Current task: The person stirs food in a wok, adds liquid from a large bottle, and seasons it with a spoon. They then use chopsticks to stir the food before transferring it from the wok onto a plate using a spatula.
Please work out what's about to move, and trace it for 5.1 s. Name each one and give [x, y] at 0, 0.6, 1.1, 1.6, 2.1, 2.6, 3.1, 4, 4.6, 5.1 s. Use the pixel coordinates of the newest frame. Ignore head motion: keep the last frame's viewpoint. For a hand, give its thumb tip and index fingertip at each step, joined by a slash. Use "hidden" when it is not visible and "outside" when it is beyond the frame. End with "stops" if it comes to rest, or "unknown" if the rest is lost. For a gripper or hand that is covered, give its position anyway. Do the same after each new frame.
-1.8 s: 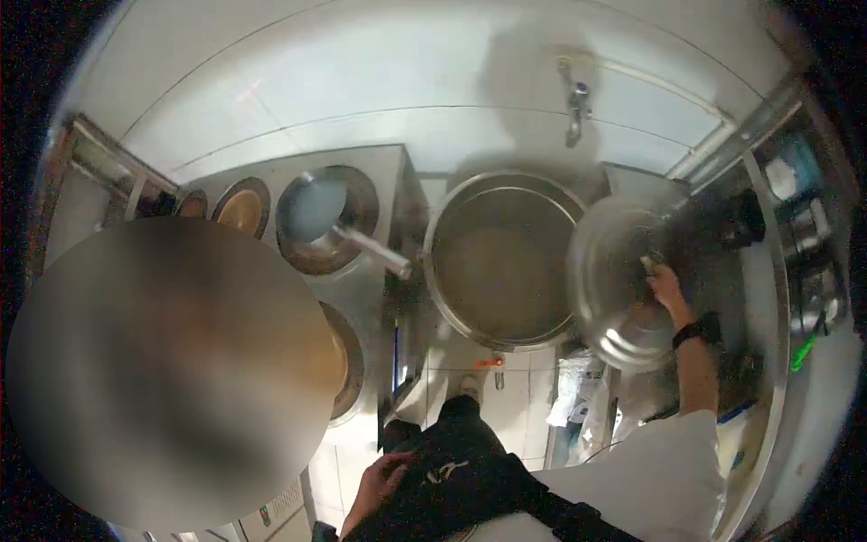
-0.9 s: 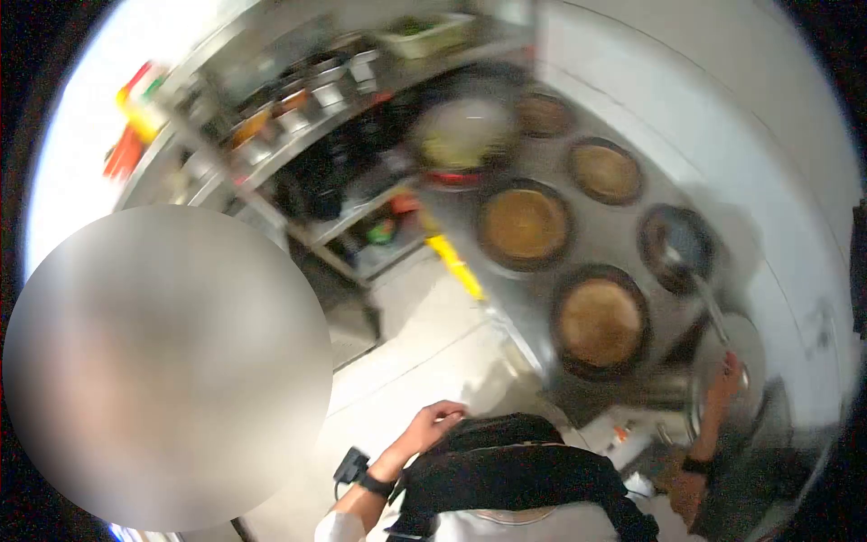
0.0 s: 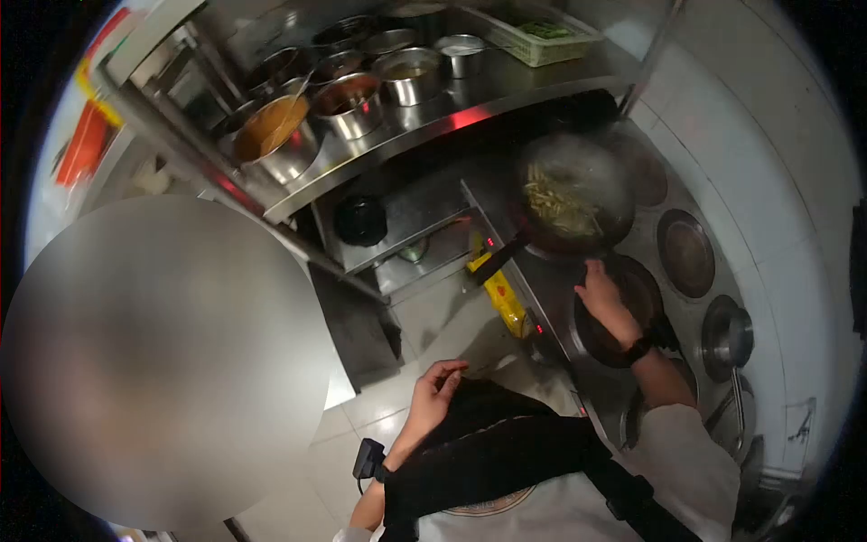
metal spatula with black handle: hidden [607, 230] [631, 191] [599, 199] [633, 224] [600, 192] [588, 163] [635, 220] [597, 195] [590, 226]
stir-fried green vegetable strips: [559, 203] [559, 203] [548, 187] [551, 188] [549, 189] [555, 181] [554, 191] [553, 201] [553, 187] [553, 192]
left hand: [459, 372]/[464, 360] [490, 265]/[492, 238] stops
right hand: [578, 285]/[589, 261] [613, 257]/[619, 232] [655, 217]/[650, 204] [621, 223]/[618, 218] [671, 234]/[668, 236] [627, 217]/[621, 205] [622, 182]/[607, 164] [672, 237]/[663, 230] [631, 224]/[622, 202] [636, 241]/[629, 238]

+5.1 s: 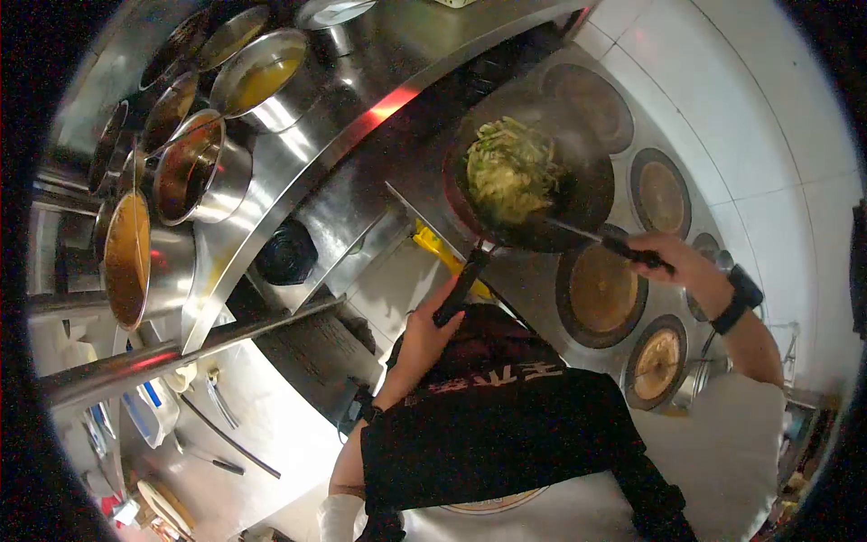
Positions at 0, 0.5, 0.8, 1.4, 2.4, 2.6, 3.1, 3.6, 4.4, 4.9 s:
metal spatula with black handle: [576, 230] [600, 166] [586, 158] [563, 228] hidden hidden hidden hidden [528, 240] [528, 240]
pair of long dark chopsticks: [228, 439] [228, 439] [228, 439] [228, 439] [228, 439] [228, 439] [220, 430] [272, 484] [663, 211] [642, 178]
left hand: [462, 316]/[454, 279] [461, 314]/[453, 276] [460, 313]/[453, 274] [445, 310]/[441, 282] [370, 370]/[367, 362] [300, 402]/[299, 394] [267, 454]/[265, 457] [275, 501]/[302, 497] [399, 390]/[405, 388] [425, 385]/[426, 382]
right hand: [637, 251]/[626, 241] [651, 194]/[631, 167] [638, 181]/[611, 156] [584, 282]/[587, 242] [619, 196]/[615, 192] [653, 206]/[651, 201] [477, 288]/[472, 273] [250, 486]/[256, 474] [703, 220]/[684, 213] [630, 167]/[608, 176]

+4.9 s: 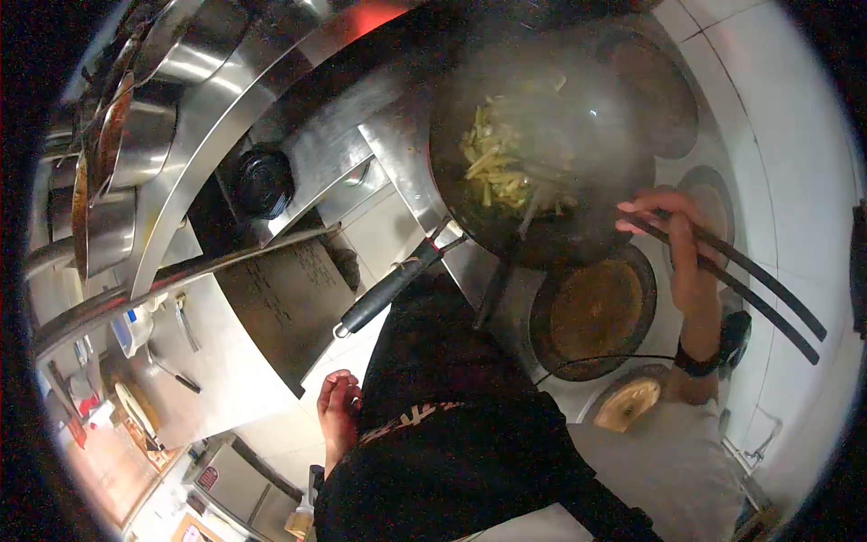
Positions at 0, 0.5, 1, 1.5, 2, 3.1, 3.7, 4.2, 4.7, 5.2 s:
black wok with long handle: [542, 156] [542, 156] [542, 156] [542, 156] [542, 156] [542, 156] [551, 161] [546, 156] [585, 158] [585, 158]
metal spatula with black handle: [520, 237] [520, 237] [520, 237] [520, 237] [520, 237] [520, 237] [674, 252] [587, 208] [589, 237] hidden
pair of long dark chopsticks: [691, 244] [671, 189] [758, 348] [646, 312] [240, 357] [199, 367] stops
stir-fried green vegetable strips: [508, 160] [516, 151] [524, 152] [524, 152] [524, 152] [524, 152] [528, 164] [526, 124] [523, 148] hidden
left hand: [341, 378]/[345, 375] [342, 376]/[347, 374] [342, 372]/[347, 369] [319, 373]/[325, 361] [202, 460]/[214, 448] [252, 372]/[240, 354] [386, 328]/[385, 286] [383, 326]/[377, 278] [301, 367]/[296, 351] [273, 409]/[266, 397]
right hand: [680, 216]/[640, 210] [740, 204]/[728, 190] [777, 249]/[764, 225] [752, 283]/[733, 283] [200, 419]/[197, 416] [461, 326]/[486, 297] [706, 383]/[703, 344] [634, 296]/[631, 265] [602, 336]/[594, 309] [338, 278]/[329, 257]

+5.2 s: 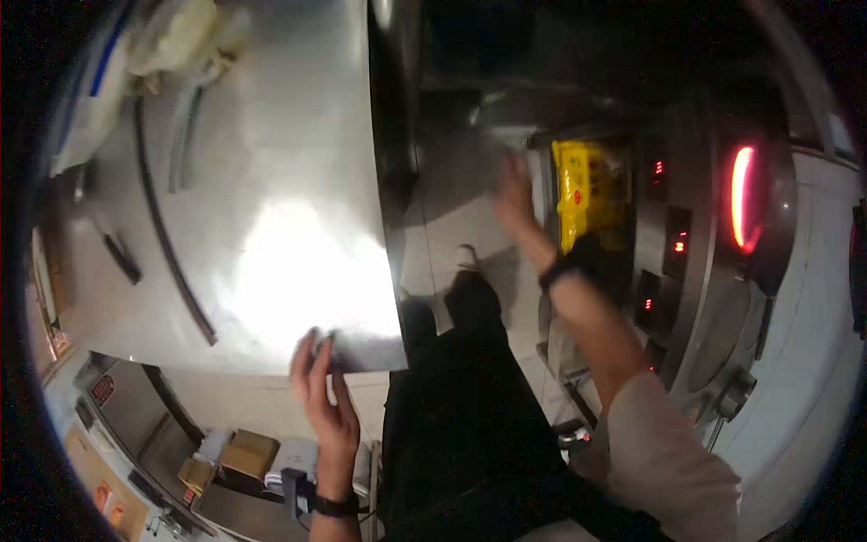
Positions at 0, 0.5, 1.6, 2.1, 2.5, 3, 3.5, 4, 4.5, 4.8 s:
large bottle with green label: hidden hidden [527, 323] hidden hidden outside outside [793, 477] [838, 287] [838, 260]
left hand: [334, 372]/[327, 341] [359, 366]/[331, 332] [366, 446]/[311, 407] unknown
right hand: [494, 187]/[503, 154] [516, 91]/[519, 80] [605, 239]/[605, 260] unknown

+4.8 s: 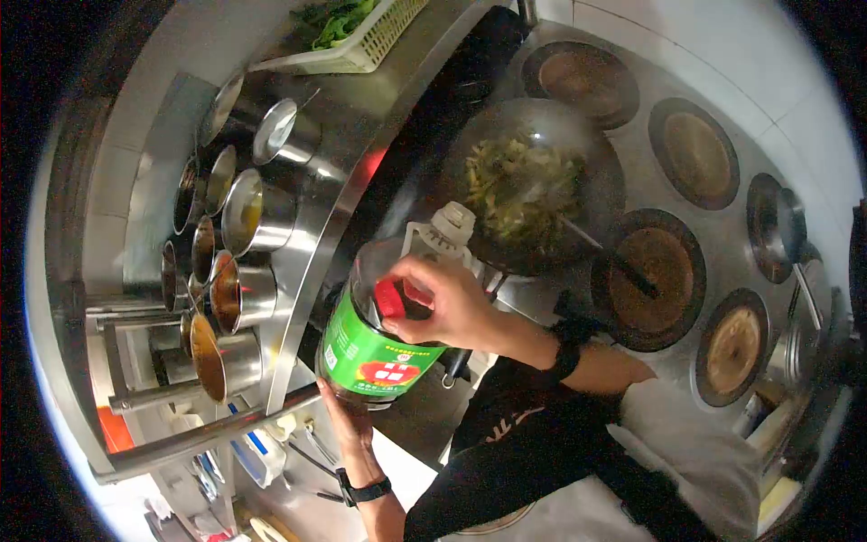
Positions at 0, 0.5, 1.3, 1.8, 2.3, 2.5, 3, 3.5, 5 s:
large bottle with green label: [389, 318] [392, 310] [393, 300] [390, 304] [389, 308] [388, 310] [388, 308] [372, 330] [309, 459]
red bottle cap: [390, 299] [397, 272] [414, 257] [427, 245] [424, 251] [420, 252] [402, 248] [328, 335] [258, 491]
left hand: [316, 381]/[338, 358] [315, 370]/[336, 351] [303, 373]/[318, 356] [298, 381]/[306, 367] [297, 385]/[302, 376] [300, 389]/[299, 379] [307, 393]/[314, 386] [341, 402]/[360, 382] [386, 512]/[387, 503]
right hand: [388, 327]/[385, 284] [397, 295]/[399, 259] [415, 284]/[423, 241] [423, 270]/[433, 230] [421, 277]/[428, 237] [419, 275]/[427, 239] [398, 271]/[404, 237] [333, 358]/[316, 323] [266, 491]/[257, 482]

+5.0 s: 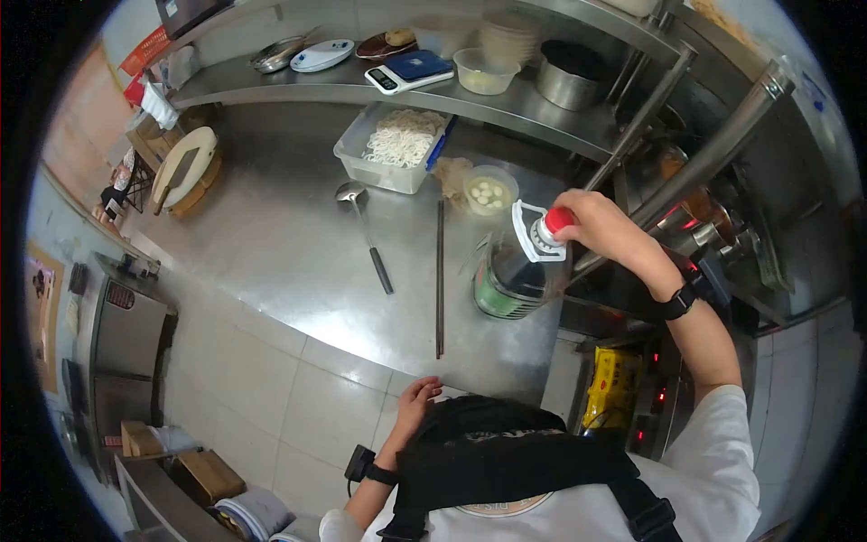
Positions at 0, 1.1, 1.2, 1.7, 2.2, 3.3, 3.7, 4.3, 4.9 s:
metal spatula with black handle: hidden hidden hidden hidden hidden [728, 429] [721, 411] [718, 421] [740, 374]
white plate with blue flowers: [322, 56] [322, 56] [322, 56] [322, 55] [347, 225] [693, 381] [702, 379] [688, 380] [687, 381]
left hand: [429, 383]/[436, 378] [304, 92]/[312, 92] [303, 82]/[311, 84] [308, 69]/[310, 72] [281, 242]/[283, 216] [682, 387]/[676, 385] [693, 387]/[688, 384] [681, 389]/[673, 385] [679, 391]/[672, 387]
right hand: [554, 233]/[562, 217] [550, 240]/[568, 211] [546, 237]/[563, 203] [542, 230]/[561, 191] [615, 317]/[614, 301] [743, 440]/[739, 436] [746, 415]/[742, 410] [754, 426]/[746, 424] [759, 398]/[762, 383]

